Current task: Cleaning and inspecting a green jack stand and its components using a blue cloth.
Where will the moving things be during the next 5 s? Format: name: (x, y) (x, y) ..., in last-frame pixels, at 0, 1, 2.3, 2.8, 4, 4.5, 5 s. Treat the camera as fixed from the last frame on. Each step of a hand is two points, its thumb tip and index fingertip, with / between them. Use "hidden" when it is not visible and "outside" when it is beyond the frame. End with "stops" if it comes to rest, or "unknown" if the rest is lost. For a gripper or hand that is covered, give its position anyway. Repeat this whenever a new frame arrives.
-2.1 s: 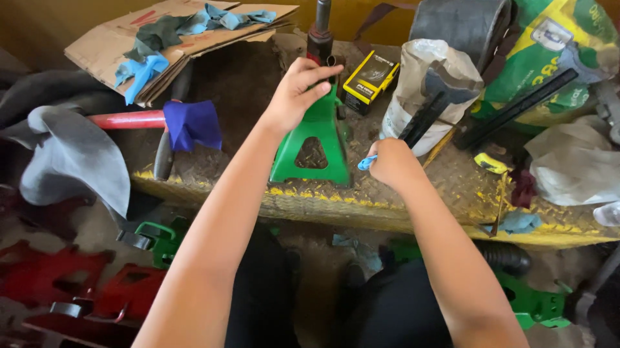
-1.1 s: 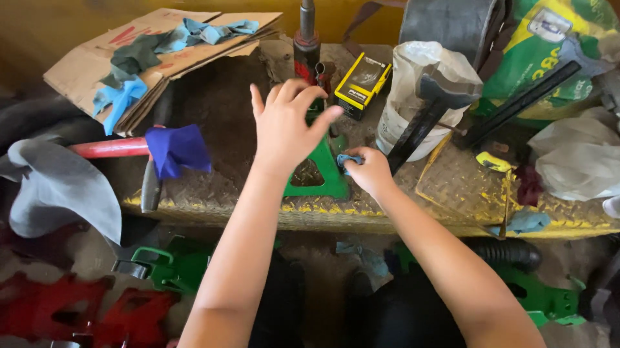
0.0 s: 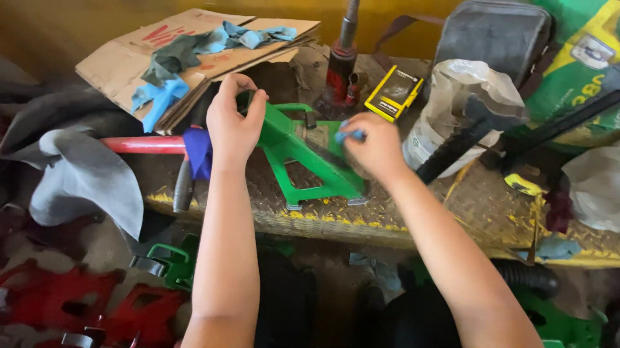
green jack stand base: (302, 150) (276, 152) (289, 153) (292, 150) stops
small blue cloth: (347, 136) (283, 144) (349, 181) (355, 127) (363, 173) (378, 181) (367, 179)
left hand: (261, 90)/(251, 89) (254, 96)/(243, 93) (251, 91)/(250, 86) (249, 88)/(251, 85) (249, 88)/(253, 86) (239, 86)/(247, 85) (240, 85)/(249, 86)
right hand: (346, 138)/(346, 130) (286, 153)/(285, 144) (350, 185)/(348, 177) (352, 131)/(354, 125) (363, 179)/(363, 171) (382, 187)/(379, 181) (374, 173)/(370, 170)

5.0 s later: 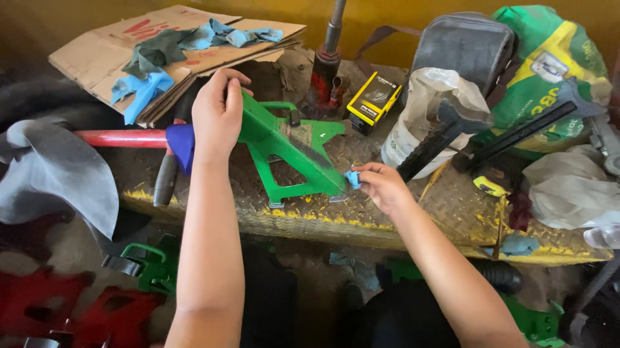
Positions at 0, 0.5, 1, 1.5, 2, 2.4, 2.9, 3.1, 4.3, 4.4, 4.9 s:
green jack stand base: (289, 145) (286, 144) (288, 145) (291, 145) (334, 161) (344, 171) (326, 155) (333, 161) (321, 199) (324, 197) (330, 200)
small blue cloth: (353, 179) (354, 187) (355, 195) (344, 204) (382, 180) (384, 180) (372, 173) (371, 168) (370, 194) (370, 200) (364, 223)
left hand: (235, 79)/(244, 81) (229, 78)/(239, 80) (232, 80)/(240, 79) (240, 80)/(247, 80) (338, 95)/(331, 95) (359, 107)/(351, 101) (313, 106)/(310, 88) (346, 130)/(335, 96) (341, 260)/(329, 234) (340, 261)/(330, 240) (347, 270)/(326, 227)
right hand: (359, 173)/(356, 170) (347, 179)/(340, 176) (362, 190)/(357, 189) (352, 201)/(349, 192) (391, 178)/(391, 172) (392, 178)/(390, 172) (377, 169)/(375, 162) (371, 169)/(371, 160) (369, 206)/(365, 187) (370, 211)/(367, 195) (373, 229)/(362, 211)

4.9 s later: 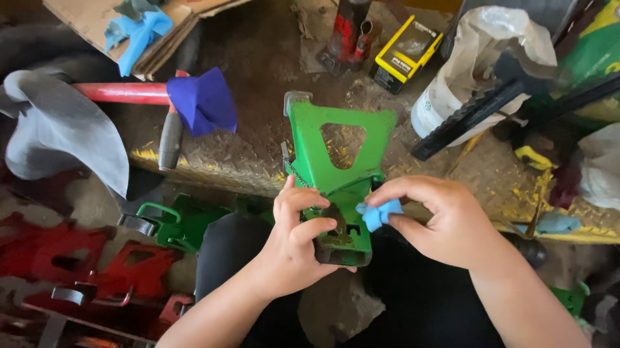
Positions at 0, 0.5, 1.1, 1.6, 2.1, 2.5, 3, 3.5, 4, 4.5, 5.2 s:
green jack stand base: (337, 182) (336, 182) (338, 185) (339, 187) (340, 185) (339, 187) (334, 197) (330, 197) (329, 195) (326, 197) (323, 192)
small blue cloth: (380, 214) (359, 233) (374, 243) (392, 202) (398, 175) (397, 210) (356, 222) (341, 231) (330, 233) (337, 235) (326, 235)
left hand: (354, 266)/(330, 220) (354, 264)/(328, 220) (357, 272)/(328, 229) (359, 274)/(331, 218) (355, 275)/(343, 215) (342, 279)/(372, 234) (332, 296)/(368, 260) (335, 293)/(366, 265) (338, 294)/(370, 269) (338, 297)/(369, 272) (338, 294)/(372, 275)
right hand: (390, 221)/(378, 200) (380, 231)/(356, 224) (393, 244)/(371, 237) (398, 207)/(392, 189) (395, 184)/(393, 166) (399, 217)/(391, 199) (365, 227)/(355, 216) (349, 237)/(339, 228) (342, 235)/(326, 229) (348, 233)/(333, 230) (337, 236)/(324, 233)

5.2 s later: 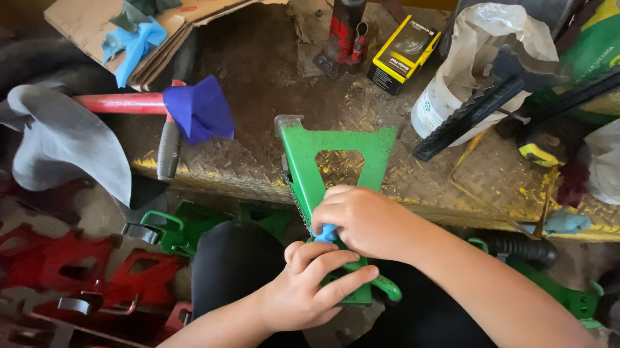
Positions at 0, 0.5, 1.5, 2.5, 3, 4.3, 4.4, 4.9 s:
green jack stand base: (322, 191) (332, 202) (333, 207) (337, 211) (335, 215) stops
small blue cloth: (326, 233) (371, 237) (383, 207) (344, 143) (338, 148) (315, 150) (327, 155) (317, 151)
left hand: (341, 292)/(372, 272) (339, 294)/(369, 266) (339, 304)/(370, 270) (339, 319)/(372, 277) (350, 310)/(373, 284) (339, 316)/(370, 279) (337, 317)/(370, 280) (343, 316)/(370, 281)
right hand: (337, 234)/(324, 232) (380, 233)/(366, 232) (400, 194)/(384, 184) (352, 142)/(328, 131) (344, 144)/(341, 137) (325, 147)/(319, 148) (341, 156)/(332, 155) (328, 150)/(321, 151)

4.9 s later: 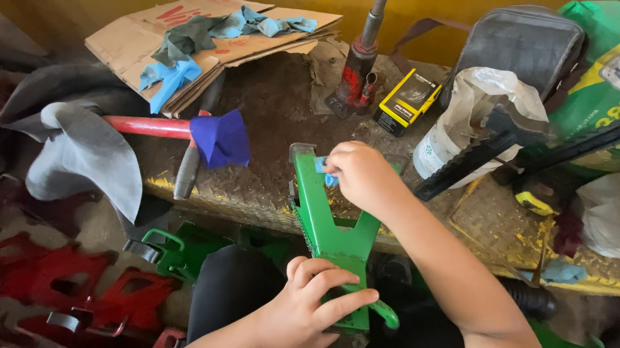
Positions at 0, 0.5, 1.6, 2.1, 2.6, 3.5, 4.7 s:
small blue cloth: (326, 171) (332, 171) (320, 174) (323, 170) (294, 158) (303, 175) (344, 198)
right hand: (337, 171)/(330, 171) (343, 172)/(336, 170) (332, 175)/(321, 171) (334, 170)/(323, 167) (304, 157)/(298, 159) (315, 172)/(306, 173) (354, 198)/(347, 195)

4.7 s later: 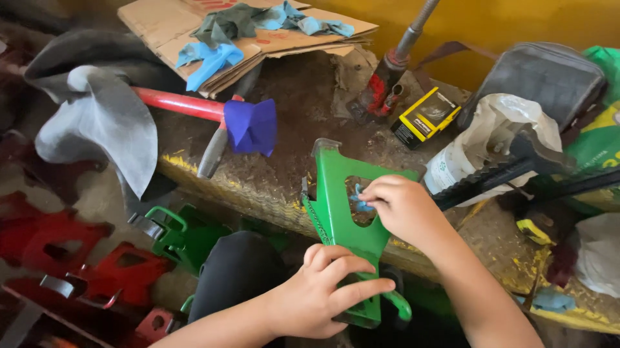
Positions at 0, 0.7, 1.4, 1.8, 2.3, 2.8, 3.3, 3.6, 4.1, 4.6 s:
green jack stand base: (356, 228) (389, 182) (377, 162) (367, 157) (372, 154) stops
small blue cloth: (361, 200) (392, 162) (403, 163) (402, 155) (397, 157) (377, 153) (379, 155) (377, 158) (375, 211) (353, 228)
metal locking pin on chain: (304, 186) hidden hidden (311, 178) (307, 175) (309, 173) (302, 169) (297, 167) (354, 205) (364, 229)
left hand: (345, 317)/(390, 287) (388, 217)/(414, 150) (407, 146)/(404, 90) (321, 163)/(320, 159) (321, 159)/(322, 155) (319, 161)/(319, 157) (317, 139)/(317, 136) (318, 137)/(318, 135) (345, 163)/(346, 163) (356, 176)/(359, 175)
right hand: (371, 202)/(365, 198) (400, 165)/(407, 156) (399, 161)/(402, 155) (400, 156)/(409, 142) (397, 161)/(403, 147) (379, 164)/(353, 144) (381, 168)/(354, 149) (383, 170)/(352, 148) (376, 217)/(373, 196) (381, 223)/(358, 211)

